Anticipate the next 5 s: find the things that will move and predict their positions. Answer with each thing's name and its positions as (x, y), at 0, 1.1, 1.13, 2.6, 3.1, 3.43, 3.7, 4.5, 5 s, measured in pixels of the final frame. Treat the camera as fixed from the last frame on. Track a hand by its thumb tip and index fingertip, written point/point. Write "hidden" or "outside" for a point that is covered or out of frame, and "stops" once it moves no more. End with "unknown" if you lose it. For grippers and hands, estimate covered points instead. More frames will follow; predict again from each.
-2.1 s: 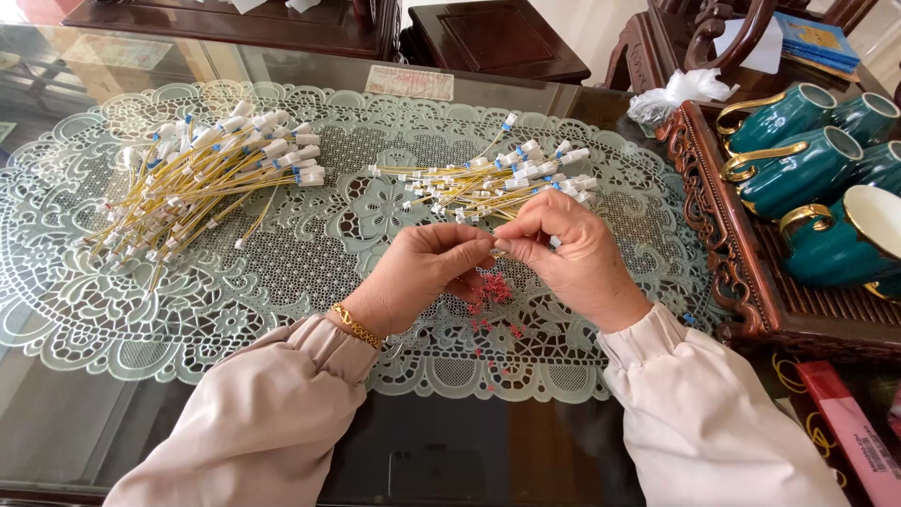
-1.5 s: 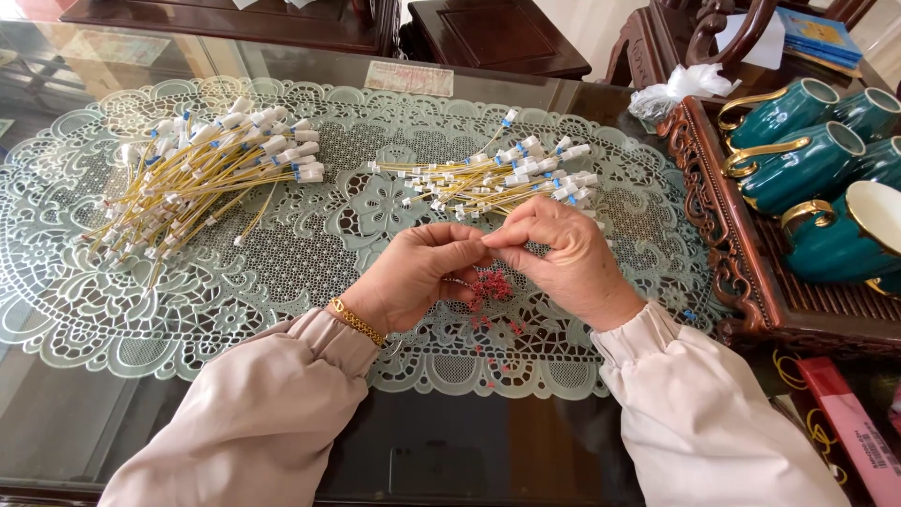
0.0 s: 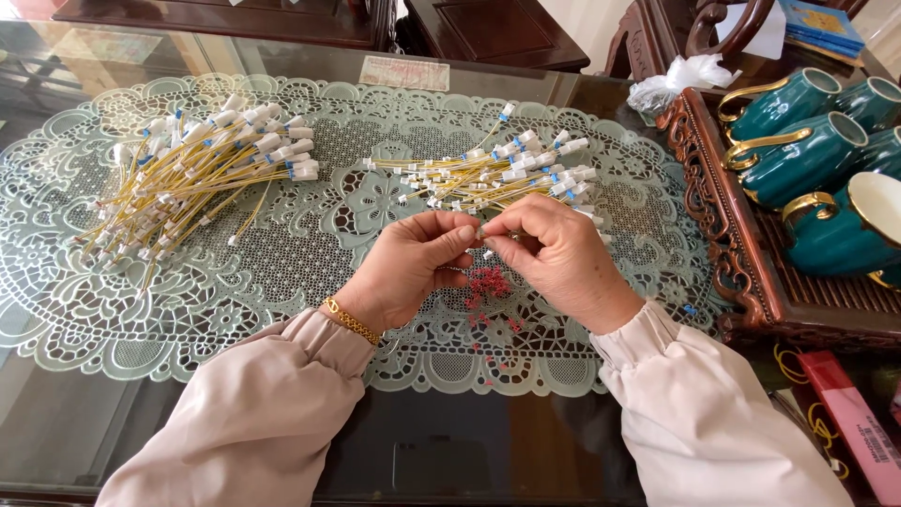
yellow wire with white connectors: (480, 237) (479, 234) (479, 234) (482, 220) (188, 161) hidden hidden hidden hidden
yellow wire with white connectors: hidden hidden hidden hidden (508, 233) (495, 229) (495, 231) (503, 192) (502, 223)
tiny red plastic piece: hidden hidden hidden hidden hidden hidden hidden (512, 329) (493, 252)
left hand: (473, 226)/(474, 225) (470, 227)/(468, 210) (470, 226)/(468, 210) (479, 217)/(476, 187) (152, 168)/(146, 164) (394, 203)/(394, 189) (469, 236)/(471, 228) (452, 229)/(454, 227) (463, 236)/(462, 236)
right hand: (492, 236)/(488, 231) (489, 237)/(488, 231) (490, 237)/(489, 231) (496, 221)/(481, 218) (521, 235)/(527, 227) (508, 220)/(515, 219) (508, 226)/(517, 224) (509, 315)/(512, 323) (495, 253)/(496, 246)

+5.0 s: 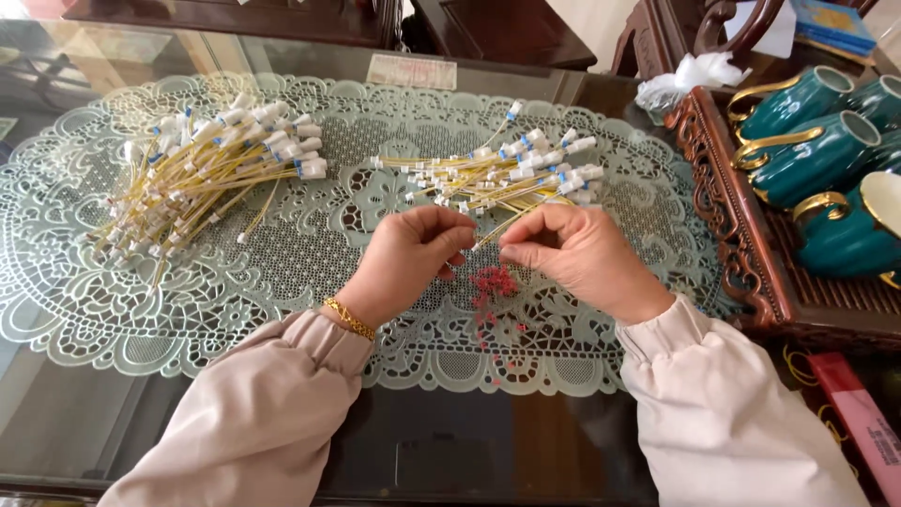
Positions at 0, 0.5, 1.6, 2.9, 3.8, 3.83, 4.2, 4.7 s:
yellow wire with white connectors: (510, 221) (503, 227) (543, 217) (489, 236) (488, 241) (489, 240) (490, 236) (361, 127)
left hand: (471, 235)/(470, 235) (475, 239)/(476, 237) (495, 267)/(493, 267) (475, 222)/(476, 210) (481, 234)/(482, 209) (480, 234)/(482, 209) (480, 236)/(481, 209) (328, 133)/(319, 108)
right hand: (503, 251)/(504, 244) (504, 254)/(501, 237) (487, 272)/(489, 262) (498, 229)/(496, 227) (490, 241)/(491, 240) (492, 240)/(491, 239) (502, 243)/(493, 241) (537, 199)/(535, 195)

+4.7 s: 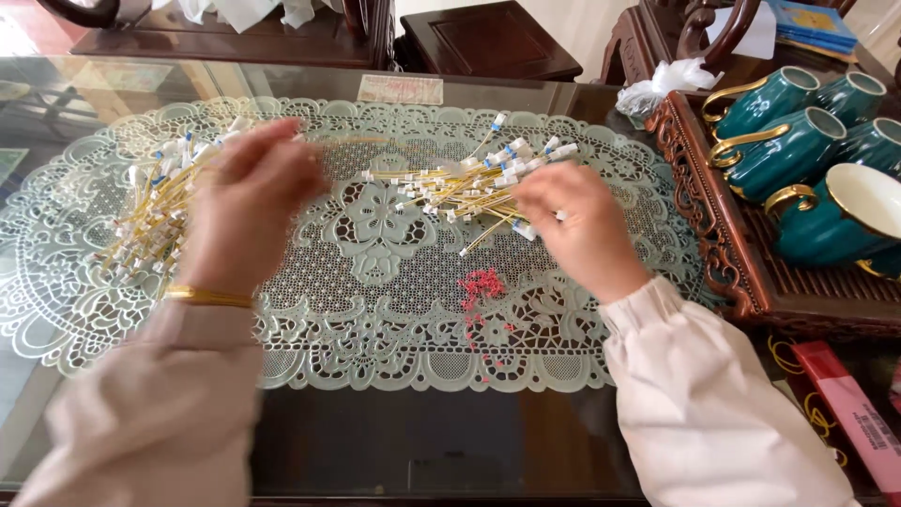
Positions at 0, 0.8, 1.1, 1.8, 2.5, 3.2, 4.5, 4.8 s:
yellow wire with white connectors: hidden (483, 220) (499, 226) (501, 220) (478, 242) (478, 244) (470, 239) (471, 237)
tiny red plastic piece: hidden hidden (509, 324) (490, 256) hidden hidden hidden hidden
left hand: (314, 148)/(306, 126) (460, 225)/(464, 227) (447, 226)/(449, 223) (456, 237)/(459, 234) (470, 238)/(479, 245) (473, 242)/(476, 248) (456, 227)/(457, 222) (458, 226)/(457, 221)
right hand: (516, 202)/(514, 198) (491, 220)/(502, 222) (513, 319)/(520, 323) (492, 257)/(492, 250) (481, 236)/(478, 241) (480, 248)/(477, 239) (478, 242)/(473, 236) (478, 239)/(477, 233)

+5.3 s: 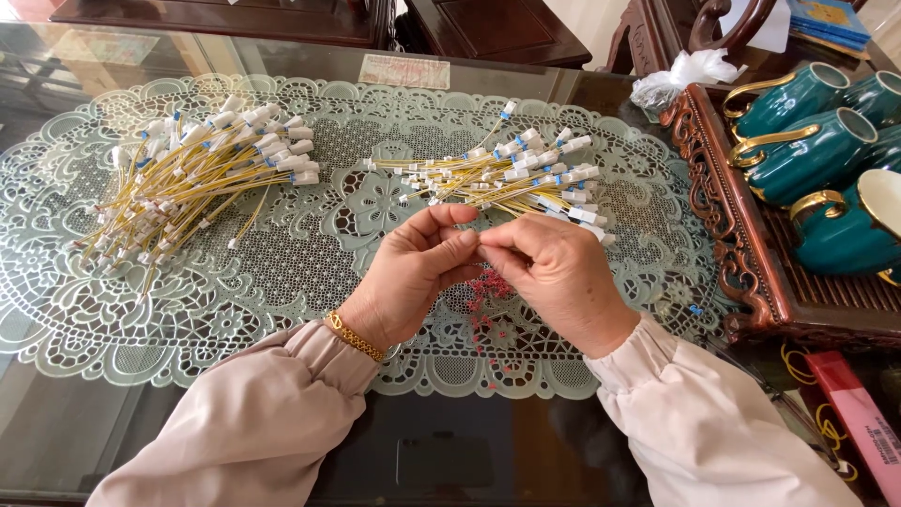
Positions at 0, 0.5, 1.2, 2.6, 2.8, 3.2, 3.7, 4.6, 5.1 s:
yellow wire with white connectors: (480, 239) (486, 241) (210, 187) hidden hidden hidden hidden hidden hidden
yellow wire with white connectors: hidden hidden hidden (491, 203) (489, 208) (477, 213) (481, 205) (514, 214) (514, 219)
yellow wire with white connectors: hidden hidden hidden hidden (502, 230) (491, 230) (498, 266) stops
left hand: (470, 234)/(470, 219) (474, 232)/(474, 210) (131, 175)/(122, 171) (454, 220)/(453, 193) (445, 213)/(458, 196) (453, 215)/(457, 204) (451, 208)/(457, 200) (462, 216)/(462, 228) (466, 221)/(466, 236)
right hand: (488, 242)/(481, 244) (497, 244)/(489, 242) (513, 221)/(520, 204) (508, 201)/(508, 197) (503, 208)/(500, 206) (498, 213)/(491, 214) (503, 202)/(499, 203) (504, 345)/(511, 341) (498, 389)/(505, 387)

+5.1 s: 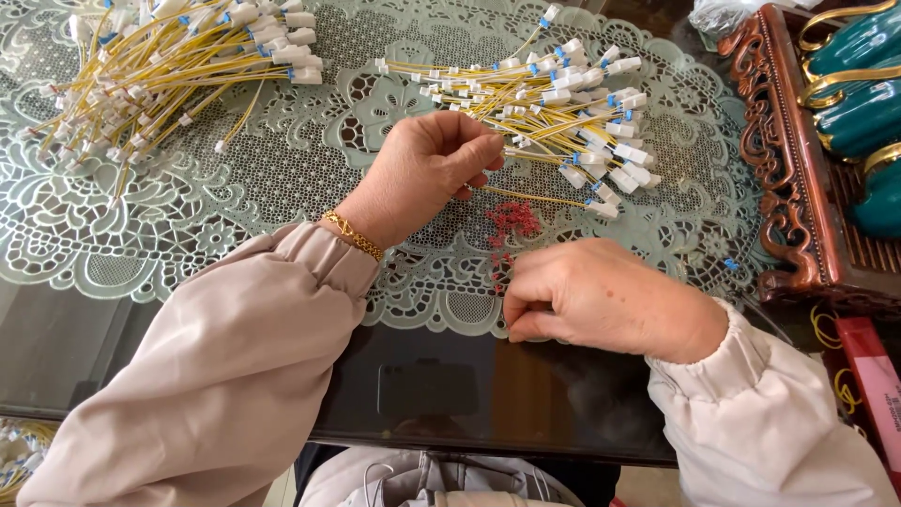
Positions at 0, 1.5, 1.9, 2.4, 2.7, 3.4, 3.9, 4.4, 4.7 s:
yellow wire with white connectors: (556, 144) (564, 113) (544, 131) (520, 141) (507, 143) (506, 141) (512, 139) (504, 119) (314, 12)
tiny red plastic piece: (510, 337) (510, 142) hidden hidden hidden hidden hidden hidden hidden
left hand: (499, 142)/(496, 159) (508, 155)/(508, 154) (507, 161)/(507, 159) (498, 141)/(502, 143) (494, 133)/(491, 124) (492, 135)/(492, 117) (502, 138)/(499, 100) (508, 128)/(507, 90) (256, 2)/outside
right hand: (515, 331)/(523, 330) (522, 142)/(509, 133) (519, 149)/(506, 148) (520, 143)/(515, 138) (517, 146)/(514, 142) (517, 145)/(513, 141) (525, 146)/(518, 145) (528, 141)/(514, 135) (508, 171)/(523, 170)

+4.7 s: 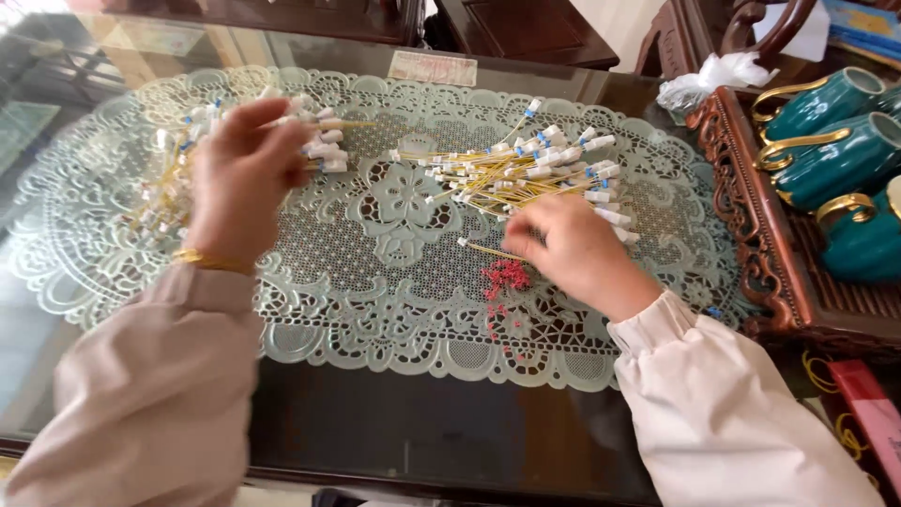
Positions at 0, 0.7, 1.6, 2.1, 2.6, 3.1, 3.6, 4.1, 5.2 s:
yellow wire with white connectors: (507, 255) (510, 248) (519, 233) (520, 211) (535, 206) (526, 224) (533, 222) (532, 222) (506, 221)
tiny red plastic piece: hidden hidden (510, 329) (523, 244) (507, 225) hidden hidden hidden hidden
left hand: (301, 124)/(287, 107) (474, 242)/(469, 229) (479, 223)/(481, 219) (482, 225)/(489, 219) (500, 235)/(505, 233) (498, 232)/(501, 236) (495, 224)/(499, 220) (492, 217)/(498, 230) (494, 219)/(500, 236)
right hand: (498, 234)/(512, 233) (513, 241)/(526, 249) (508, 316)/(518, 329) (522, 239)/(519, 253) (512, 223)/(508, 237) (501, 231)/(498, 224) (512, 223)/(508, 220) (514, 225)/(512, 223) (518, 233)/(511, 231)

